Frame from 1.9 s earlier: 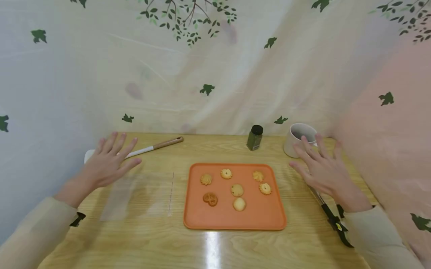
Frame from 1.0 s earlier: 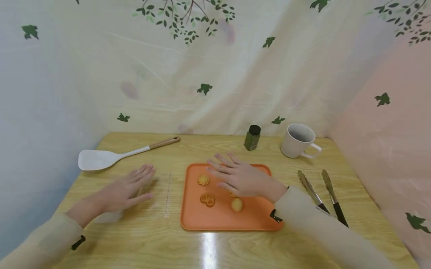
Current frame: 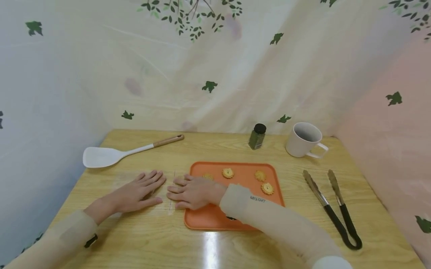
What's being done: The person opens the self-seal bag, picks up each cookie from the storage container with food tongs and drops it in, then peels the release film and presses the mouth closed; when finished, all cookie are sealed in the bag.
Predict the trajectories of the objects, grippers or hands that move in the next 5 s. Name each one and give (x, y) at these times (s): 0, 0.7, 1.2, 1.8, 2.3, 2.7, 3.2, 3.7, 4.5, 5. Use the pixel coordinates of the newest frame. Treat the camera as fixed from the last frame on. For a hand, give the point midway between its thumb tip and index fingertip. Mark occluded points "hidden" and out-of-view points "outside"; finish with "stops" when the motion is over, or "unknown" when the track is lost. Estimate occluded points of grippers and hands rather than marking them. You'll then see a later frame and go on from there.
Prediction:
clear plastic self-seal bag: (144, 196) (144, 196) (144, 192) (144, 191) (144, 191) (144, 191) (145, 190) (149, 186) stops
left hand: (163, 188) (163, 190) (159, 186) (154, 180) (153, 177) (154, 176) (155, 172) (157, 177) (155, 179) (155, 180)

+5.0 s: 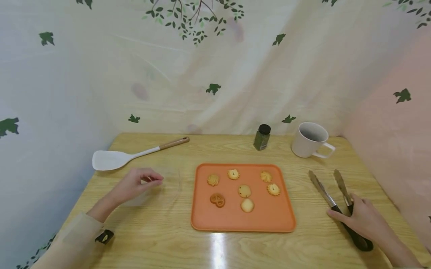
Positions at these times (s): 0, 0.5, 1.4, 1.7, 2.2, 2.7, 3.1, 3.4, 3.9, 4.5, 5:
metal tongs with black handles: (342, 208) (344, 209) (345, 209) (344, 209) (340, 198) (317, 195) (313, 197) (311, 198) stops
right hand: (340, 203) (342, 215) (344, 216) (345, 210) (341, 201) (319, 198) (315, 200) (312, 199) (309, 202) stops

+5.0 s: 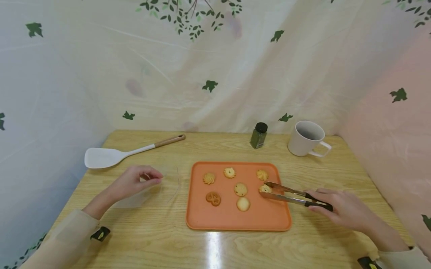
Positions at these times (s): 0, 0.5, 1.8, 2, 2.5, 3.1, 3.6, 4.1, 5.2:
clear plastic self-seal bag: (149, 188) (149, 187) (153, 189) (154, 189) (156, 187) (157, 186) (158, 186) (156, 186) (150, 186)
metal tongs with black handles: (305, 199) (294, 193) (210, 179) (205, 180) (192, 178) (189, 179) (190, 179) (199, 182) (280, 204)
pale scalloped ring cookie: (265, 190) (253, 184) (175, 184) (171, 185) hidden hidden hidden (157, 185) (157, 185)
left hand: (162, 180) (162, 179) (167, 177) (169, 178) (171, 178) (172, 176) (171, 176) (168, 174) (161, 176)
right hand: (306, 201) (295, 194) (213, 183) (206, 184) (197, 183) (191, 180) (192, 179) (202, 185) (281, 205)

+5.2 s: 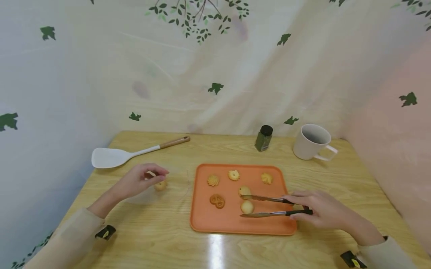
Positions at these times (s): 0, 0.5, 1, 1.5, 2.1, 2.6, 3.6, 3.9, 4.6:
metal tongs with black handles: (285, 207) (289, 208) (289, 209) (289, 210) (288, 206) (280, 207) (298, 211) (294, 207) (240, 183)
plain round cookie: (247, 207) (247, 207) (247, 207) (247, 208) (246, 203) (242, 207) (260, 205) (257, 200) (205, 183)
right hand: (286, 208) (291, 210) (289, 211) (290, 211) (289, 207) (281, 208) (299, 213) (295, 209) (242, 188)

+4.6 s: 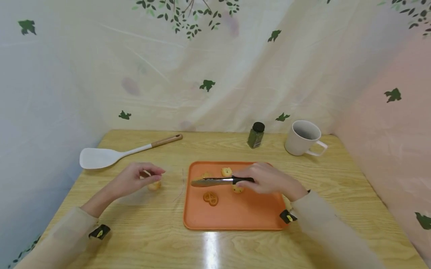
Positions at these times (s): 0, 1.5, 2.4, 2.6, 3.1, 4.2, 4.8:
metal tongs with black handles: (232, 180) (179, 183) (215, 177) (232, 179) (247, 194) (253, 195) (255, 195)
plain round cookie: (198, 182) hidden (157, 190) stops
right hand: (235, 185) (183, 186) (221, 182) (233, 181) (247, 193) (253, 195) (255, 195)

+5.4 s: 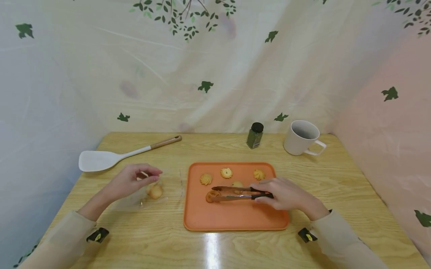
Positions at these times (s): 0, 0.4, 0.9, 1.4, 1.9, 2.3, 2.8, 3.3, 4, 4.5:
metal tongs with black handles: (251, 194) (251, 194) (253, 201) (245, 191) (210, 180) (190, 184) (182, 186) (185, 186) (216, 182) (251, 182)
brown pretzel-shaped cookie: (213, 196) (215, 208) (215, 205) (205, 193) (172, 184) (154, 192) (147, 194) stops
right hand: (252, 194) (253, 196) (255, 202) (246, 192) (213, 186) (193, 189) (183, 187) (185, 187) (218, 186) (252, 183)

